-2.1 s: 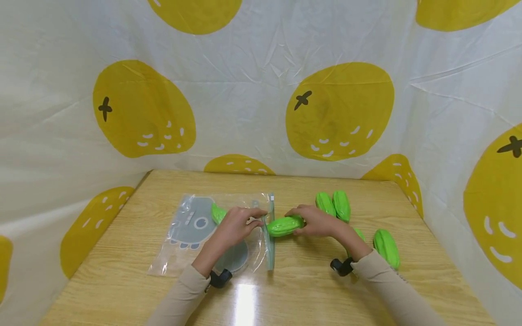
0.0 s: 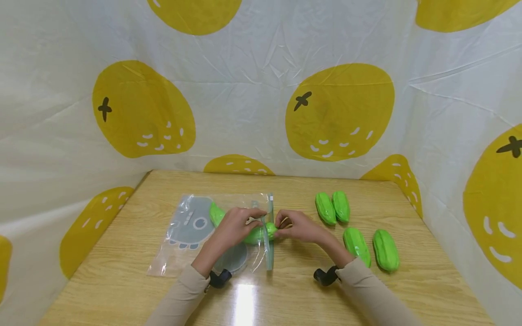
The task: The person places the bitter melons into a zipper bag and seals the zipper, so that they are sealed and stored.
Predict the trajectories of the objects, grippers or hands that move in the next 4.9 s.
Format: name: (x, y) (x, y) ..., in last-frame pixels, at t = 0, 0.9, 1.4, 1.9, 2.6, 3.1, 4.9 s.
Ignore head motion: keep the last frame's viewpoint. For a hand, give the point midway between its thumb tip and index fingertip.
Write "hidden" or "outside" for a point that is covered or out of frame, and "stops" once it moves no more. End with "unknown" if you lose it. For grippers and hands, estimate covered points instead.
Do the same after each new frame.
green toy bitter melon: (257, 235) (240, 243) stops
right hand: (280, 232) (268, 237) (276, 233) (287, 228) (300, 222) (314, 215) (352, 204)

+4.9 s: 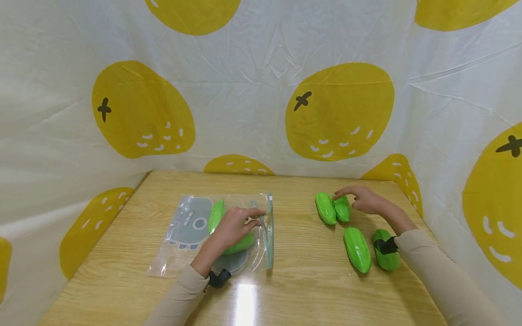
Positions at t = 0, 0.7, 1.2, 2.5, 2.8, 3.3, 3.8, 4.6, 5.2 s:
green toy bitter melon: (342, 207) (344, 210) (344, 212) (347, 214) (349, 211) (349, 206) (343, 204) (329, 203) (312, 210)
right hand: (352, 203) (353, 209) (352, 211) (357, 212) (359, 209) (358, 204) (351, 202) (339, 201) (322, 208)

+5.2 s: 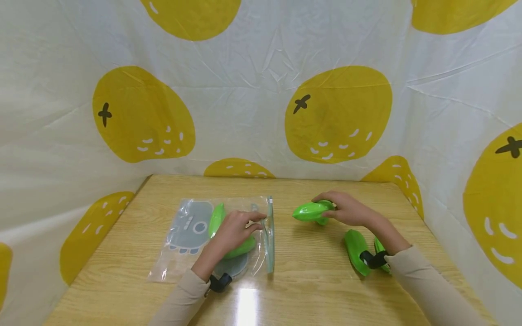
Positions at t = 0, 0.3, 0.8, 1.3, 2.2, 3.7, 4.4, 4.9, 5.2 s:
green toy bitter melon: (312, 211) (307, 214) (299, 218) (292, 220) (282, 223) (271, 226) (266, 227) (270, 229) (273, 231)
right hand: (322, 210) (316, 213) (309, 217) (304, 218) (292, 221) (282, 224) (280, 226) (287, 224) (289, 223)

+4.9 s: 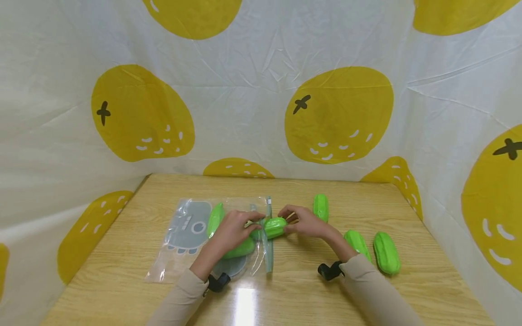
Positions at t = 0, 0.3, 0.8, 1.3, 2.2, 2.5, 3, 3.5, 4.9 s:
green toy bitter melon: (269, 229) (272, 231) (262, 238) (252, 239) (247, 239) stops
right hand: (286, 224) (289, 224) (280, 232) (271, 235) (274, 234) (280, 233) (286, 229) (292, 223) (325, 195)

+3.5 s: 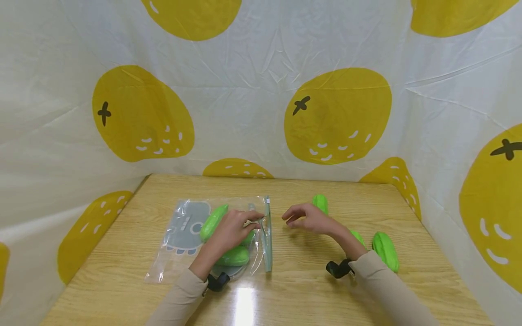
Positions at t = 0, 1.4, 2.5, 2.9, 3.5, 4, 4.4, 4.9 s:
right hand: (291, 223) (324, 195) (329, 202) (329, 206) stops

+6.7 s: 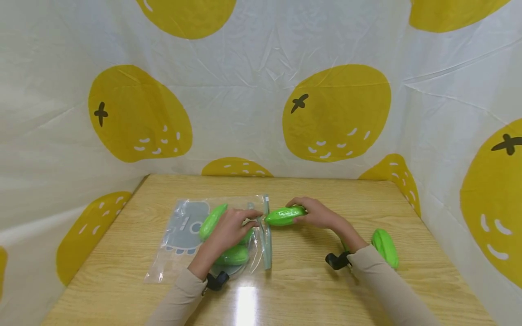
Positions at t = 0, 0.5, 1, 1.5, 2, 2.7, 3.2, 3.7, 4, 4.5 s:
green toy bitter melon: (285, 216) (280, 222) (278, 224) (277, 226) (271, 227) (266, 228) (261, 229) (255, 231) (248, 236) (240, 240)
right hand: (295, 215) (289, 220) (287, 223) (286, 224) (284, 225) (281, 225) (280, 229) (275, 230) (269, 231) (265, 235)

